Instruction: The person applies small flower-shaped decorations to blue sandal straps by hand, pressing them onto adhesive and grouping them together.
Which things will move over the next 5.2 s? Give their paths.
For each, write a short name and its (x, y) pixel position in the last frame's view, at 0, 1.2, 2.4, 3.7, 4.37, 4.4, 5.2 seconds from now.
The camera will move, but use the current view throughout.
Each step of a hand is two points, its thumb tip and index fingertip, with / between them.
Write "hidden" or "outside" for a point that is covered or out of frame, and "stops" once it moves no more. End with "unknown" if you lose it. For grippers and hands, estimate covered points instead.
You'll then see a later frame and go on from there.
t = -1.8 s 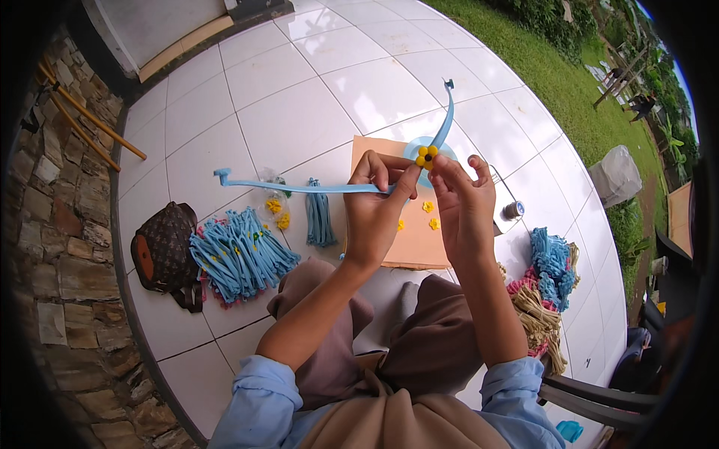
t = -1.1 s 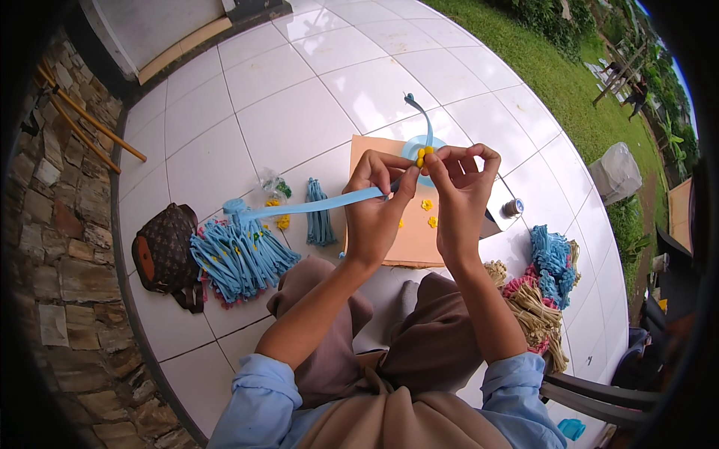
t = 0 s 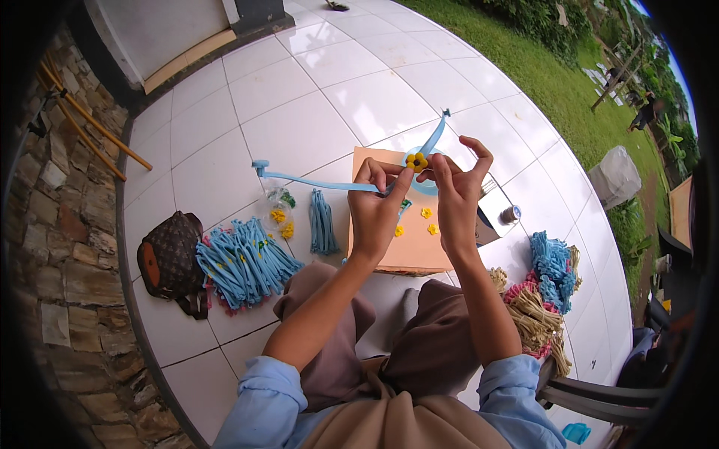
blue sandal strap: (391, 186) (252, 240) (232, 267) (224, 270) (238, 268) (237, 267) hidden
yellow flower decoration: (417, 162) (251, 254) hidden (223, 261) hidden hidden hidden
blue sandal strap: hidden (363, 246) (363, 246) (363, 246) (363, 246) (363, 246) (379, 237)
left hand: (411, 172)/(383, 187) (242, 259)/(233, 248) (247, 280)/(241, 280) (227, 274)/(220, 272) (261, 279)/(240, 273) (261, 280)/(237, 275) (382, 235)/(372, 220)
right hand: (435, 154)/(458, 141) (335, 143)/(336, 122) (256, 264)/(250, 237) (239, 279)/(233, 255) (259, 270)/(253, 250) (264, 271)/(258, 253) (393, 208)/(393, 192)

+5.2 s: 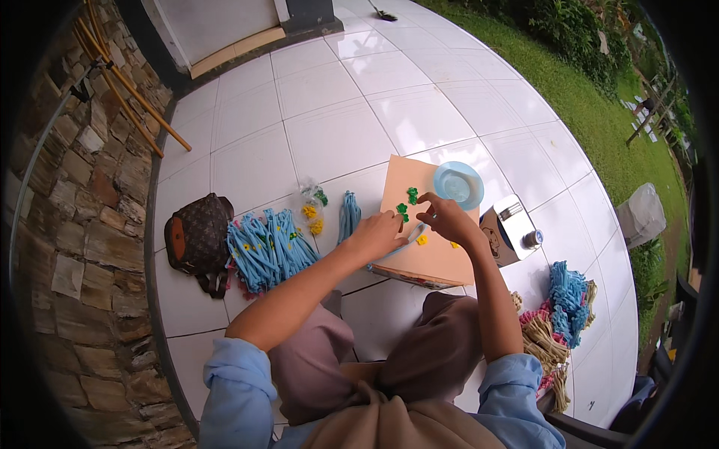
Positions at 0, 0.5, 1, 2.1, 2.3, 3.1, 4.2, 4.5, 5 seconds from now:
blue sandal strap: (402, 242) (400, 171) (387, 180) (428, 203) (423, 195) (394, 211) (373, 208) (373, 208) (376, 212)
left hand: (405, 242)/(398, 227) (415, 201)/(405, 194) (388, 200)/(398, 190) (411, 210)/(409, 209) (410, 202)/(402, 204) (377, 195)/(396, 203) (387, 212)/(381, 216) (394, 217)/(381, 216) (389, 208)/(382, 219)
right hand: (419, 217)/(421, 202) (432, 193)/(438, 183) (430, 238)/(442, 211) (456, 200)/(464, 181) (455, 213)/(497, 204) (429, 227)/(462, 215) (401, 230)/(416, 202) (398, 233)/(412, 202) (407, 223)/(419, 209)

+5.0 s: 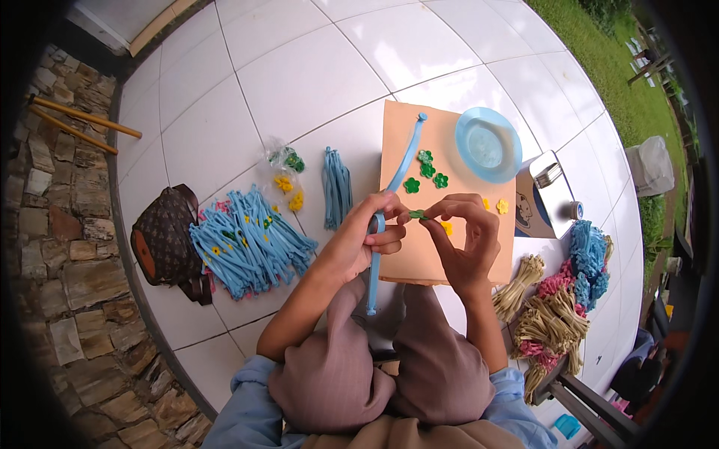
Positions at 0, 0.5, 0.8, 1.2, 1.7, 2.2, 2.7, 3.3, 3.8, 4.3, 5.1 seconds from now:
blue sandal strap: (380, 216) (412, 208) (416, 208) (416, 209) (416, 205) (429, 211) (425, 224) (173, 274) (213, 219) (249, 234) hidden
green flower decoration: (416, 214) (424, 205) (420, 204) (418, 202) (418, 201) (429, 212) (466, 215) (231, 299) (216, 211) hidden hidden
left hand: (397, 194)/(387, 210) (401, 202)/(404, 237) (402, 212)/(419, 229) (401, 213)/(418, 225) (398, 209)/(421, 222) (418, 214)/(435, 226) (404, 238)/(426, 220) (132, 277)/(132, 248) (198, 185)/(196, 186) (239, 215)/(231, 217) (341, 208)/(343, 198)
right hand: (427, 220)/(450, 206) (446, 212)/(472, 193) (445, 211)/(474, 197) (440, 208)/(472, 197) (432, 204)/(477, 176) (437, 195)/(498, 160) (494, 204)/(552, 157) (231, 354)/(254, 196) (222, 243)/(226, 195) (266, 233)/(253, 212) (345, 210)/(359, 191)

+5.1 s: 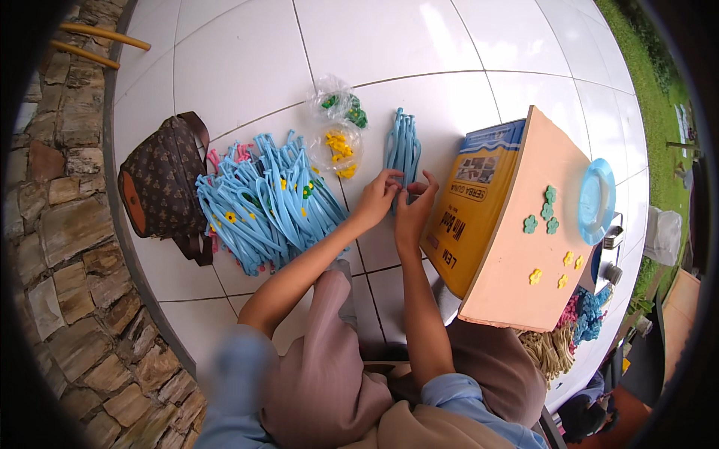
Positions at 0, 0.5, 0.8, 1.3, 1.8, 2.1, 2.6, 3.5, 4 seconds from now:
blue sandal strap: (401, 180) (427, 183) outside hidden (593, 434) outside (570, 397) (579, 345) (561, 304)
left hand: (395, 186)/(399, 174) (403, 186)/(386, 169) (557, 373)/(637, 324) (590, 410)/(605, 415) (574, 427)/(538, 409) (563, 439)/(520, 421) (610, 406)/(618, 363) (578, 356)/(539, 367) (576, 289)/(533, 327)
right hand: (402, 191)/(423, 173) (457, 199)/(509, 169) unknown

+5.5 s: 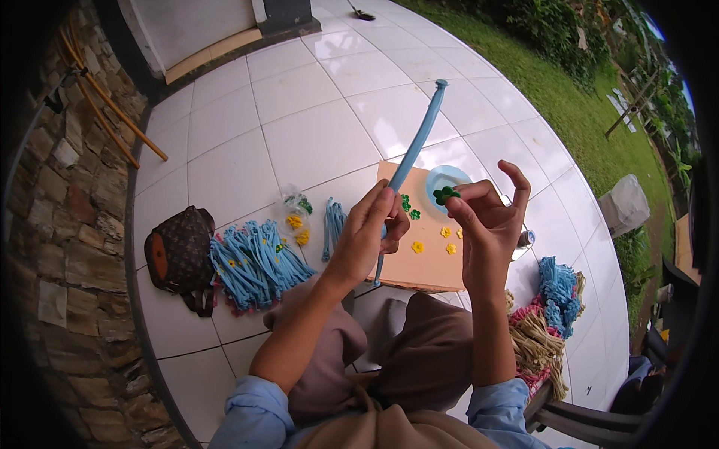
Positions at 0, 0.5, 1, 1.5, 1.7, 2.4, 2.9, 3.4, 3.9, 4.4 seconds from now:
blue sandal strap: (391, 191) (417, 194) (419, 195) (415, 190) (417, 192) (366, 206) (405, 205) (365, 175) (350, 190) (362, 199)
green flower decoration: (446, 195) (419, 192) (421, 194) (421, 187) (417, 197) (348, 168) hidden hidden hidden hidden
left hand: (385, 189)/(391, 214) (407, 200)/(408, 215) (407, 205)/(411, 210) (401, 198)/(413, 203) (405, 200)/(410, 213) (360, 173)/(357, 177) (403, 228)/(421, 222) (358, 180)/(361, 173) (346, 170)/(354, 170) (379, 195)/(359, 196)
right hand: (449, 201)/(495, 163) (429, 195)/(455, 175) (426, 194)/(459, 177) (412, 188)/(460, 156) (418, 182)/(462, 157) (376, 226)/(395, 178) (413, 191)/(424, 170) (419, 217)/(428, 154) (457, 179)/(471, 140) (448, 209)/(470, 170)

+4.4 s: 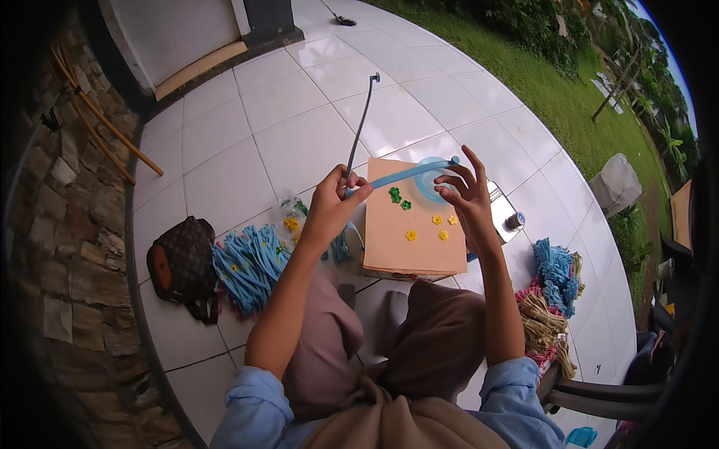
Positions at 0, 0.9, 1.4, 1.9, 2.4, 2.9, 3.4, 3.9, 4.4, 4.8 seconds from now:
blue sandal strap: (354, 191) (361, 183) (374, 197) (385, 191) (384, 191) (392, 193) (395, 194) (404, 193) (403, 190) (299, 180)
yellow flower decoration: (411, 236) (419, 215) (406, 195) (437, 179) (425, 177) (419, 173) (423, 175) (431, 175) (358, 188) (309, 198)
left hand: (369, 186)/(351, 188) (380, 178)/(358, 187) (405, 190)/(373, 197) (400, 186)/(390, 189) (399, 185)/(378, 189) (407, 186)/(383, 199) (410, 190)/(383, 202) (413, 190)/(389, 201) (411, 196)/(393, 185) (262, 177)/(256, 159)
right hand: (435, 194)/(453, 157) (419, 220)/(425, 180) (410, 206)/(425, 159) (436, 185)/(467, 151) (432, 180)/(455, 157) (431, 178)/(456, 167) (429, 175)/(462, 169) (425, 171)/(462, 153) (425, 150)/(454, 144) (401, 153)/(416, 135)

